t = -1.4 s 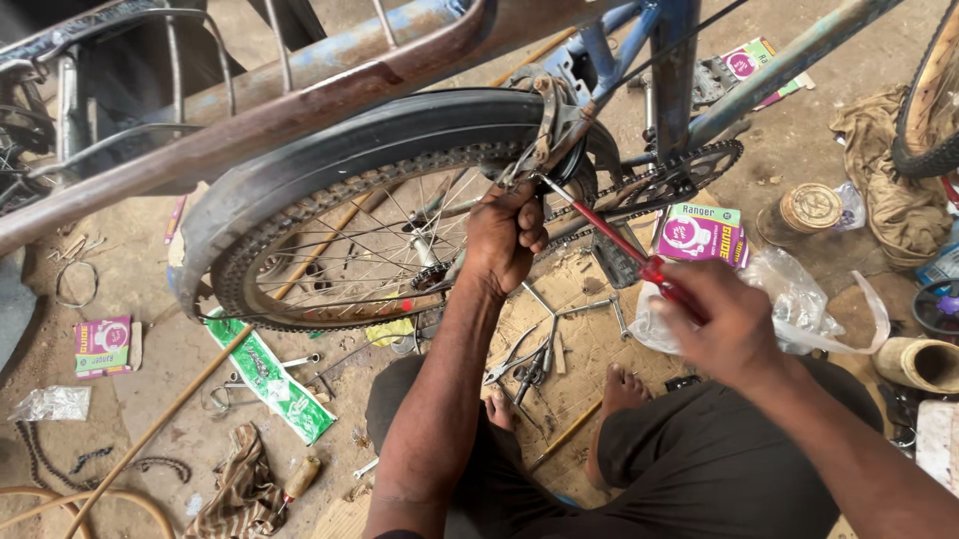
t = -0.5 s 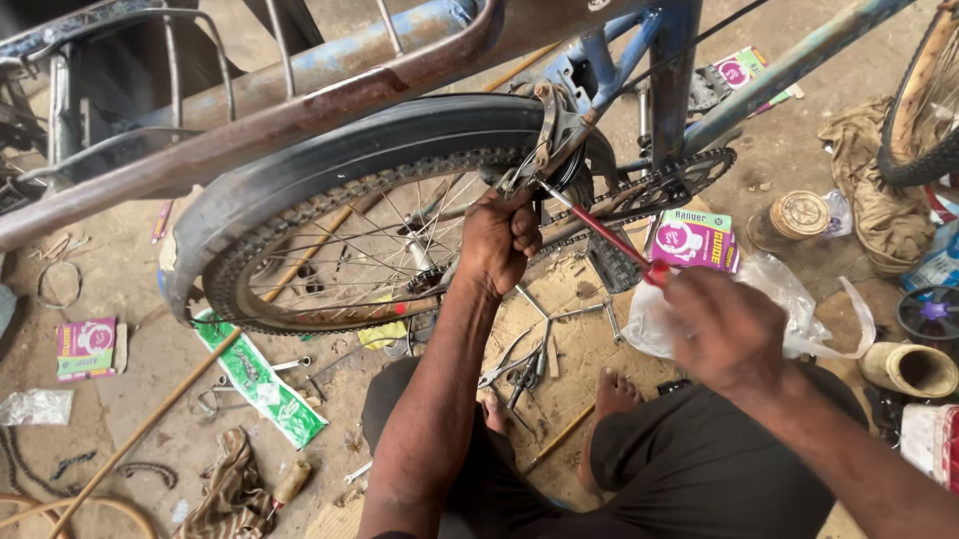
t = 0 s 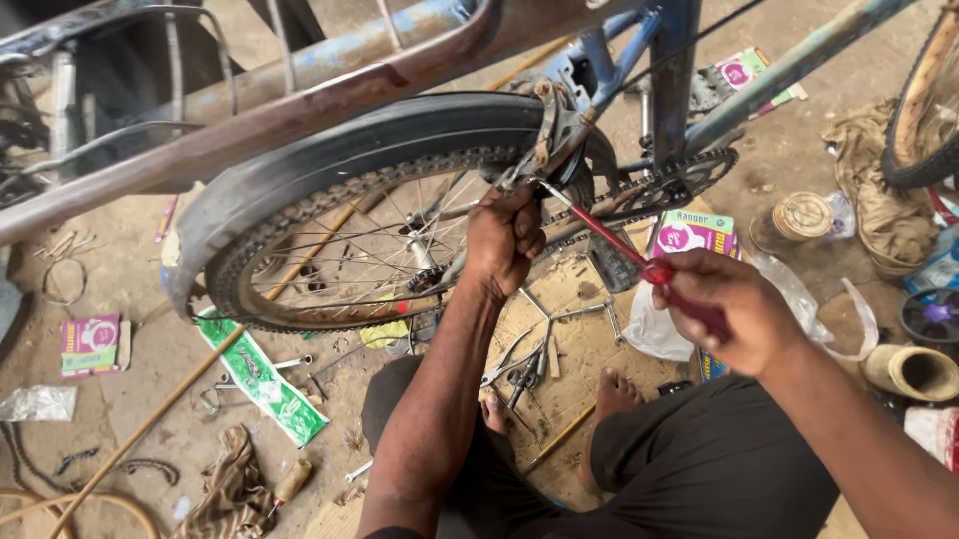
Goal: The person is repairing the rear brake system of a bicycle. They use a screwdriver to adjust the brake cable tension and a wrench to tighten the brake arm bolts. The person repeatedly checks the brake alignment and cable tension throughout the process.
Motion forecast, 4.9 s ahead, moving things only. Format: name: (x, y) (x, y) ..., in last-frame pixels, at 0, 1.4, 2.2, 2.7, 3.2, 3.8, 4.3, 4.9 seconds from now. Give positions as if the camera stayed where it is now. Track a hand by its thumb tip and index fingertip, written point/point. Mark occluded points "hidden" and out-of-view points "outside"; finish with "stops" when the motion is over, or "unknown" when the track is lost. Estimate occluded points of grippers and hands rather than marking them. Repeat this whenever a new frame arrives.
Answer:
left hand: (520, 185)/(526, 199) (525, 185)/(531, 197) (525, 187)/(524, 199) (524, 186)/(523, 200) (523, 186)/(525, 196) (526, 205)/(511, 201) (549, 204)/(523, 184) (565, 218)/(525, 185)
right hand: (667, 295)/(661, 275) (674, 279)/(666, 264) (671, 295)/(678, 268) (665, 299)/(660, 271) (668, 277)/(667, 260) (660, 300)/(665, 276) (662, 288)/(668, 265) (671, 275)/(662, 258)

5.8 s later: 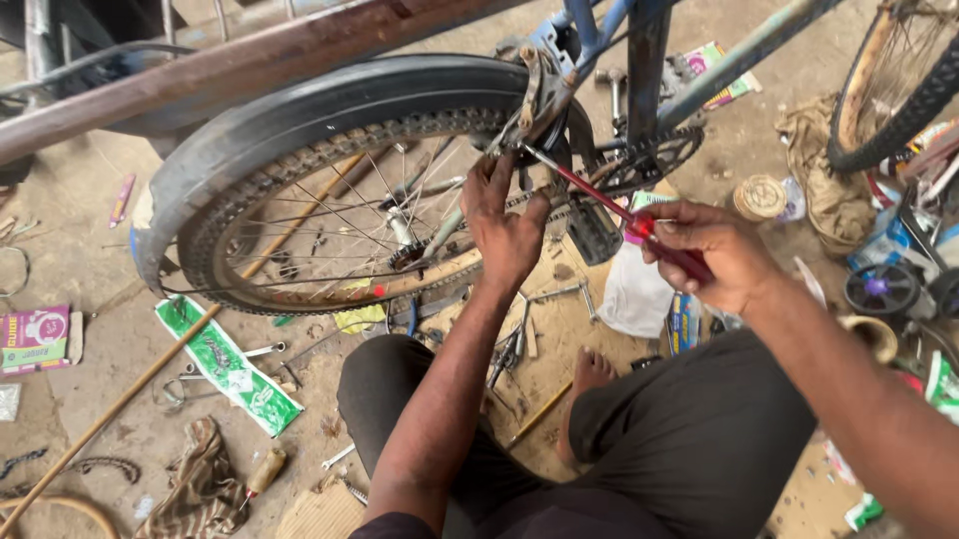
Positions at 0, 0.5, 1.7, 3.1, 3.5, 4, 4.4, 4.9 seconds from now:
red screwdriver: (619, 211) (624, 203) (602, 247) (589, 325) stops
metal pliers: (502, 338) (502, 338) (502, 338) hidden (491, 347) (509, 297) (520, 216) (520, 195)
left hand: (537, 198)/(508, 152) (544, 204)/(507, 156) (531, 194)/(507, 156) (534, 192)/(498, 173) (513, 175)/(487, 163) (498, 161)/(490, 174) (490, 163)/(488, 173) (501, 175)/(492, 170)
right hand: (656, 236)/(647, 219) (643, 234)/(649, 207) (604, 281)/(598, 266) (486, 367)/(482, 354) (481, 351)/(483, 343) (519, 318)/(511, 323) (512, 271)/(491, 234) (498, 254)/(482, 213)

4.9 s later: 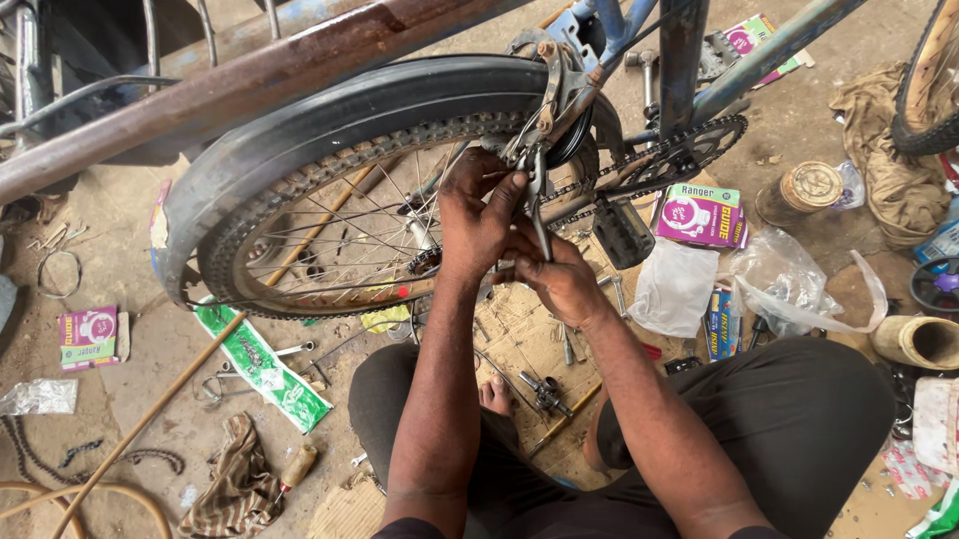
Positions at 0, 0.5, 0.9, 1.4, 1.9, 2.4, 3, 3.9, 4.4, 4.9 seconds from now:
metal pliers: (536, 207) (537, 207) (535, 209) (535, 212) (537, 217) (538, 214) (511, 233) (526, 220) (633, 168) (608, 147)
left hand: (521, 175)/(512, 169) (519, 180)/(507, 167) (523, 180)/(508, 165) (530, 182)/(510, 168) (542, 189)/(512, 167) (543, 189)/(516, 168) (544, 189)/(513, 162) (552, 193)/(511, 166) (563, 168)/(527, 164) (565, 160)/(531, 164)
right hand: (520, 258)/(503, 214) (515, 249)/(495, 224) (525, 240)/(508, 249) (523, 245)/(507, 258) (519, 252)/(499, 259) (519, 243)/(554, 202) (509, 268)/(489, 245) (537, 262)/(511, 264) (674, 204)/(663, 155) (678, 171)/(662, 134)

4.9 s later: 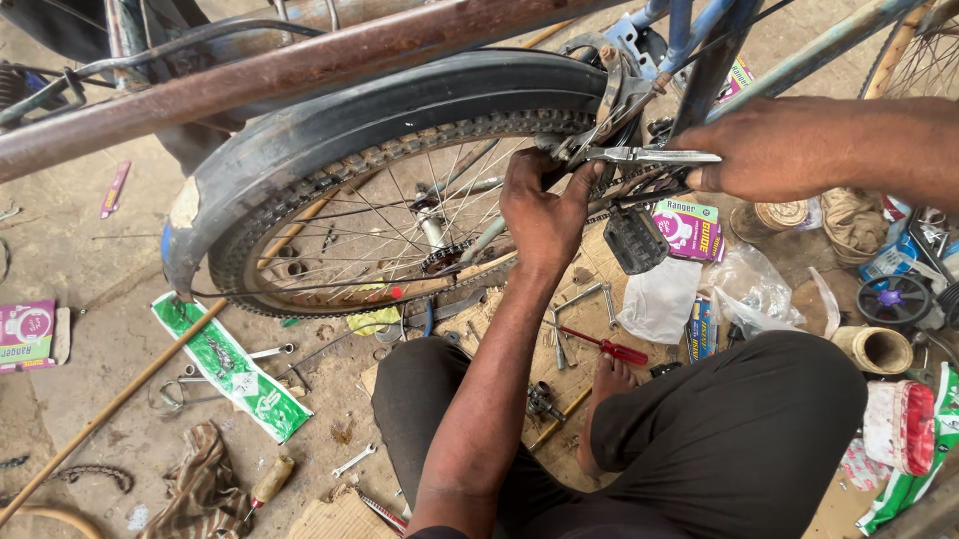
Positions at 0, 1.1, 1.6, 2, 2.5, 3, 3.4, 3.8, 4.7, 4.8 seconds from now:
metal pliers: (649, 156) (638, 184) (561, 232) (565, 220) (555, 234) (565, 218) (574, 218) (566, 219) (536, 223) (537, 223)
left hand: (598, 167)/(561, 168) (585, 181)/(553, 163) (559, 189)/(544, 165) (558, 187)/(545, 174) (549, 168)/(539, 176) (581, 189)/(537, 172) (581, 184)/(535, 168) (582, 183)/(540, 172) (562, 180)/(540, 177) (560, 179)/(540, 179)
right hand: (701, 184)/(681, 149) (649, 221)/(668, 199) (543, 257)/(518, 241) (560, 245)/(528, 212) (551, 251)/(514, 231) (565, 241)/(534, 201) (571, 278)/(519, 232) (559, 277)/(531, 241) (511, 243)/(522, 206) (512, 240)/(522, 204)

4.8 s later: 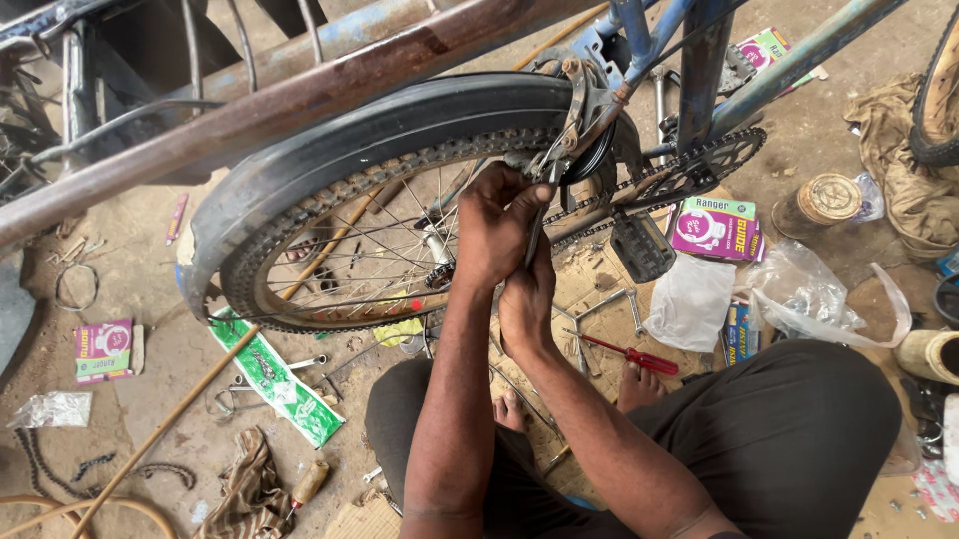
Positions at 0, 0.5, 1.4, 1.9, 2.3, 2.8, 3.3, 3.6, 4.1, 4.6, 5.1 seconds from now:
metal pliers: (535, 235) (539, 231) (535, 257) (608, 251) (628, 208) (585, 220) (636, 205) (574, 223) (589, 222) (537, 229) (536, 224)
left hand: (551, 191)/(533, 192) (549, 191)/(531, 192) (544, 176)/(527, 192) (559, 181)/(539, 188) (561, 174)/(538, 189) (559, 175)/(541, 190) (576, 183)/(547, 191) (561, 177)/(543, 185) (566, 179)/(545, 182) (536, 209)/(534, 202) (530, 209)/(531, 204)
right hand: (509, 255)/(521, 216) (511, 253)/(510, 230) (524, 292)/(522, 297) (626, 290)/(602, 272) (671, 207)/(620, 203) (587, 255)/(574, 260) (662, 211)/(627, 224) (566, 254)/(552, 255) (611, 245)/(567, 238) (538, 252)/(503, 228) (529, 251)/(493, 247)

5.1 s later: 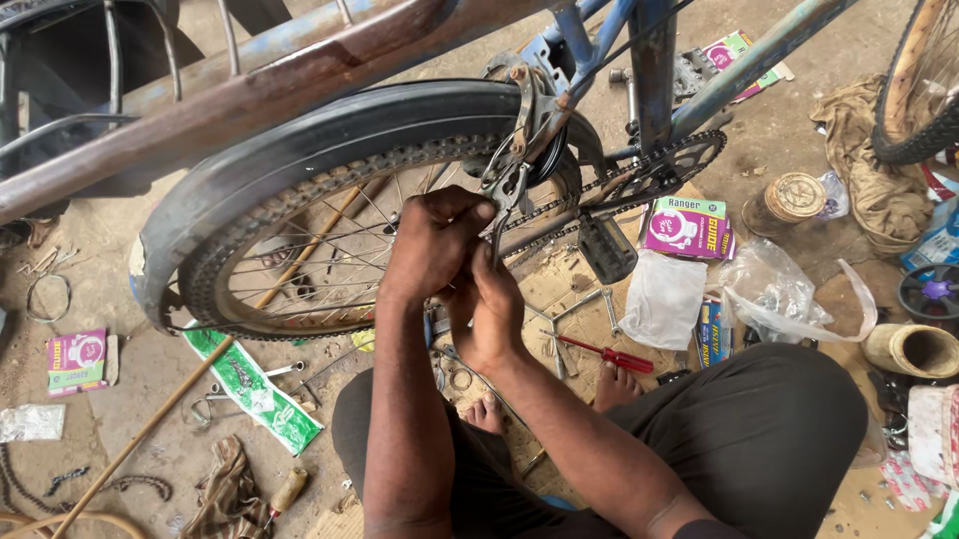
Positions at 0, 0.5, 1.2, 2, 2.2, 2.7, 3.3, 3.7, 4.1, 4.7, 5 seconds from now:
metal pliers: (496, 228) (491, 219) (557, 261) (663, 222) (628, 203) (490, 252) (498, 237) (488, 238) (484, 232) (503, 317) (546, 376)
left hand: (490, 213)/(492, 208) (494, 224)/(492, 231) (517, 192)/(513, 186) (524, 167)/(518, 170) (513, 241)/(523, 274) (476, 283)/(490, 302) (500, 261)/(499, 275) (499, 257)/(496, 261) (486, 272)/(459, 269) (510, 271)/(494, 274) (512, 199)/(508, 210)
right hand: (488, 255)/(456, 251) (472, 296)/(469, 265) (554, 294)/(544, 290) (642, 231)/(633, 200) (666, 169)/(623, 176) (513, 217)/(468, 234) (523, 183)/(489, 197) (515, 180)/(475, 196) (515, 201)/(495, 228) (496, 281)/(479, 288) (543, 384)/(533, 367)

